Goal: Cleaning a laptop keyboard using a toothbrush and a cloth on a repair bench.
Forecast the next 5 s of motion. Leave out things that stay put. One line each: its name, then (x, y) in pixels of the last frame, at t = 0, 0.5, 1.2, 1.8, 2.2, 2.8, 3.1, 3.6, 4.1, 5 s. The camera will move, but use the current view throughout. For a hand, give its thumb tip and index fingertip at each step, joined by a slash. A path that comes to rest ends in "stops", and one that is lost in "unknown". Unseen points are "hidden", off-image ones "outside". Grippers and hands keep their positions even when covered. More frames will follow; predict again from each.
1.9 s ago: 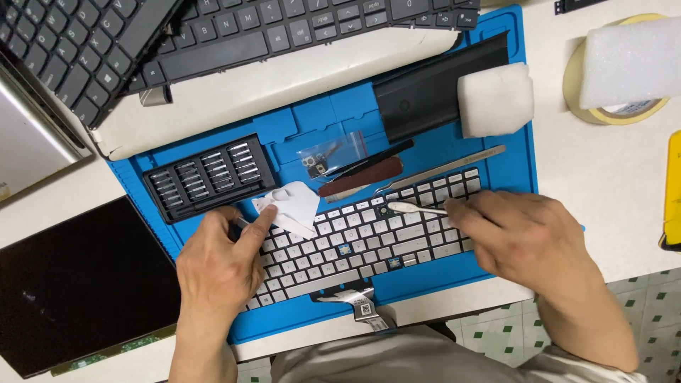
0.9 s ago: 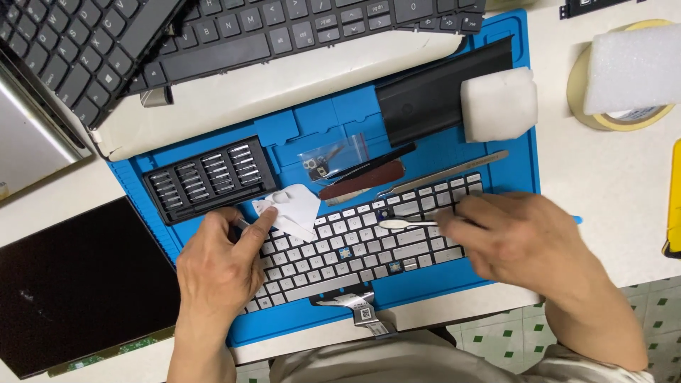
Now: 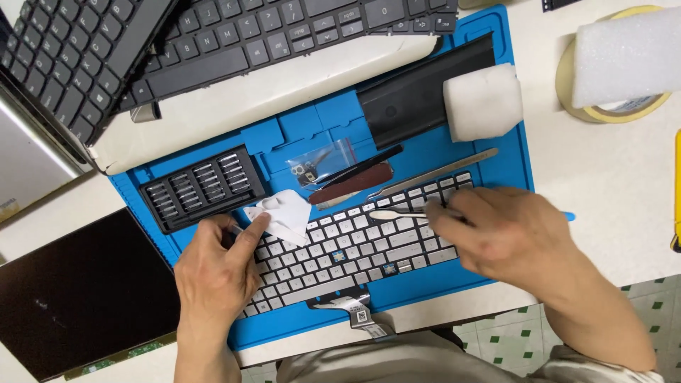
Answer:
blue and white toothbrush: (434, 216) (434, 213) (439, 213) (583, 176) (545, 173) (565, 199) stops
small silver keycap: hidden hidden hidden hidden (320, 273) (360, 274) (366, 270) (359, 269) (381, 284) (372, 235)
white cleaning cloth: (283, 215) (282, 214) (281, 214) (269, 205) stops
left hand: (238, 242)/(259, 214) (237, 243)/(259, 214) (240, 241)/(257, 213) (237, 261)/(245, 239) (312, 280)/(317, 257) (348, 282)/(339, 246) (353, 284)/(345, 251) (356, 288)/(358, 267) (376, 289)/(378, 280) (355, 273)/(359, 257)
right hand: (472, 211)/(440, 213) (477, 210)/(439, 213) (469, 212)/(441, 217) (588, 191)/(588, 185) (520, 222)/(527, 204) (383, 281)/(365, 260) (384, 274)/(370, 257) (378, 264)/(367, 258) (384, 281)/(377, 284) (378, 245)/(376, 231)

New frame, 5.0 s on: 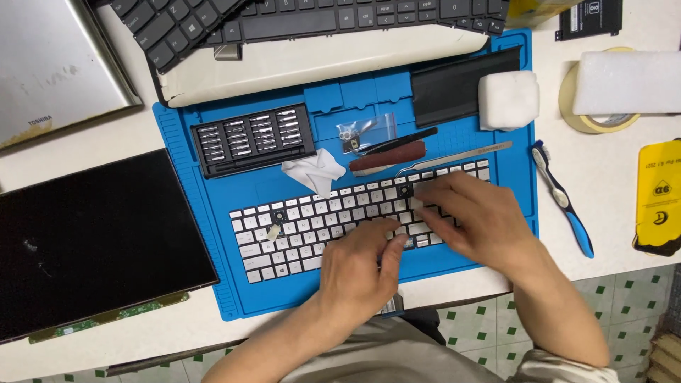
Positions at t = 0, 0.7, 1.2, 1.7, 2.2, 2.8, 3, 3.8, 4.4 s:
small silver keycap: (415, 202) (405, 190) (406, 190) (405, 189) (403, 189) (402, 189) (402, 189) (407, 190) (408, 190)
left hand: (394, 236)/(397, 224) (373, 220)/(403, 195) (379, 218)/(403, 195) (378, 217)/(403, 194) (370, 218)/(404, 193) (374, 222)/(406, 193) (375, 222)/(405, 193) (301, 257)/(304, 234) (249, 289)/(259, 273)
right hand: (420, 211)/(418, 199) (410, 193)/(405, 187) (423, 199)/(415, 196) (420, 206)/(410, 198) (423, 194)/(410, 192) (423, 199)/(406, 194) (424, 198)/(408, 193) (425, 205)/(407, 194) (552, 192)/(574, 178)

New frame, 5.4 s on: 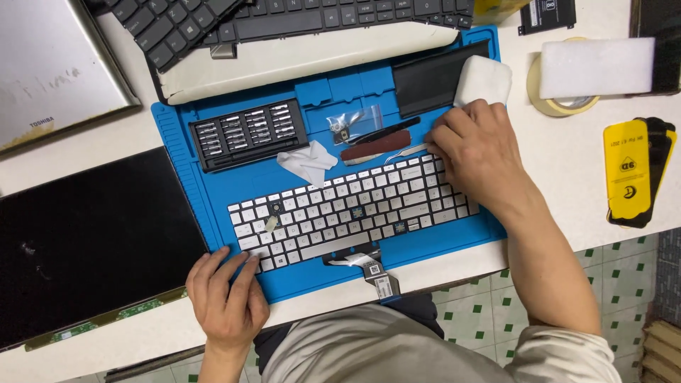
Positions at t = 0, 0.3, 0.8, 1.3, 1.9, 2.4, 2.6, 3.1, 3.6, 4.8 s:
curved metal tweezers: (426, 147) (469, 135) (451, 147) (451, 144) (449, 146) (454, 147) (452, 147) (454, 149) stops
left hand: (245, 277)/(256, 261) (247, 275)/(256, 259) (245, 273)/(255, 258) (246, 271)/(256, 258) (245, 273)/(255, 257) (244, 273)/(255, 257) (244, 271)/(255, 256) (246, 271)/(256, 256) (249, 264)/(261, 251) (252, 262)/(262, 252)
right hand: (436, 137)/(435, 139) (470, 142)/(472, 142) (447, 142)/(444, 147) (446, 140)/(446, 144) (444, 142)/(444, 146) (448, 143)/(448, 148) (448, 143)/(448, 149) (447, 145)/(447, 148) (448, 144)/(448, 147) (449, 144)/(453, 151)

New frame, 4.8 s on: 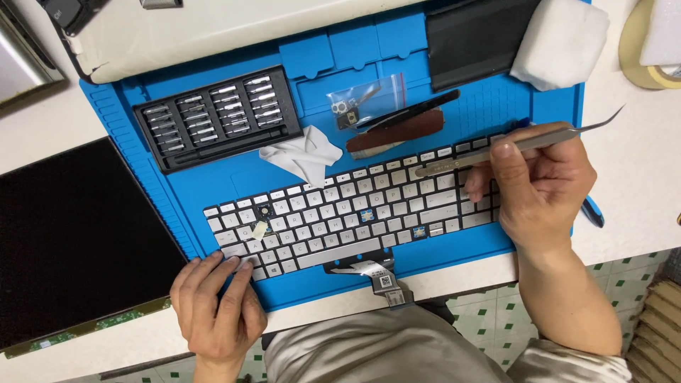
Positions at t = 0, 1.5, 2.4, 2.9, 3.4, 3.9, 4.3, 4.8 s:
blue and white toothbrush: (584, 202) (584, 202) (584, 202) (584, 202) (584, 202) (564, 196) (487, 204) (498, 192)
curved metal tweezers: (513, 147) (518, 147) (513, 151) (602, 145) (583, 133) (587, 127) stops
right hand: (500, 140)/(504, 149) (497, 142)/(501, 152) (491, 146)/(495, 156) (593, 137)/(589, 130) (580, 137)/(591, 122) (559, 202)/(556, 189) (489, 212)/(493, 196) (503, 194)/(501, 195)

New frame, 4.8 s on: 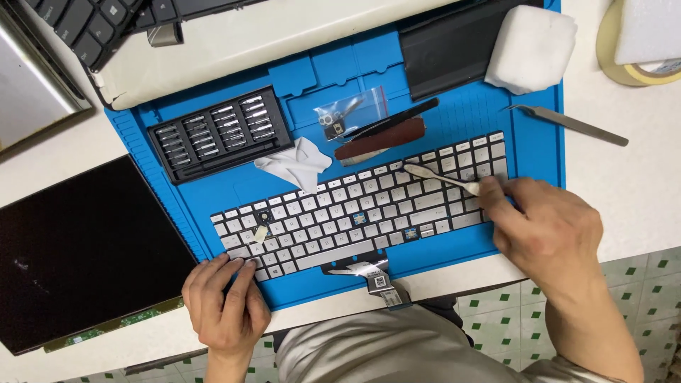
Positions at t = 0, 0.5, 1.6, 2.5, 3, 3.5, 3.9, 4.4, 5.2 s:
blue and white toothbrush: (473, 188) (464, 198) (468, 186) (475, 188) (474, 190) (471, 193) (468, 201) (469, 203) (473, 189)
left hand: (243, 280)/(253, 267) (241, 278)/(254, 266) (267, 261)/(253, 233) (261, 259)/(253, 231) (261, 259)/(252, 233) stops
right hand: (487, 192)/(485, 193) (494, 191)/(481, 187) (506, 176)/(485, 183) (508, 179)/(486, 182) (511, 188)/(485, 182) (503, 187)/(483, 182) (491, 188)/(488, 189) (491, 189)/(488, 190) (500, 184)/(488, 182)

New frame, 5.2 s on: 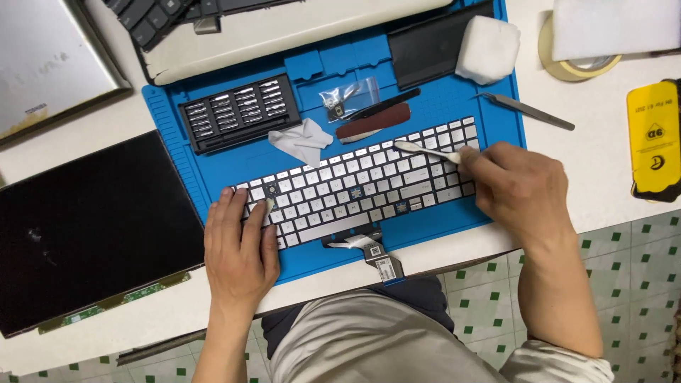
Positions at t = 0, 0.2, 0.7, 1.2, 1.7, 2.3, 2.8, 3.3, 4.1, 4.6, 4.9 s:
blue and white toothbrush: (455, 157) (454, 159) (450, 167) (453, 166) (463, 160) (496, 132) (455, 92) stops
white cleaning cloth: (301, 140) (301, 140) (301, 140) (301, 140) (301, 140) (301, 140) (288, 138) (275, 135) (296, 136) stops
left hand: (268, 226)/(263, 204) (269, 226)/(263, 203) (268, 227)/(263, 203) (268, 227)/(263, 203) (267, 228)/(262, 204) (269, 230)/(263, 205) (321, 141)/(323, 117) (331, 142)/(332, 119) (297, 175)/(303, 162) stops
right hand: (478, 161)/(468, 158) (482, 163)/(467, 163) (480, 167)/(465, 162) (477, 166)/(468, 163) (479, 166)/(471, 158) (503, 137)/(507, 134) (454, 94)/(467, 84) (424, 149)/(423, 145) (381, 157)/(380, 154) (382, 158)/(380, 151) (385, 159)/(385, 156)

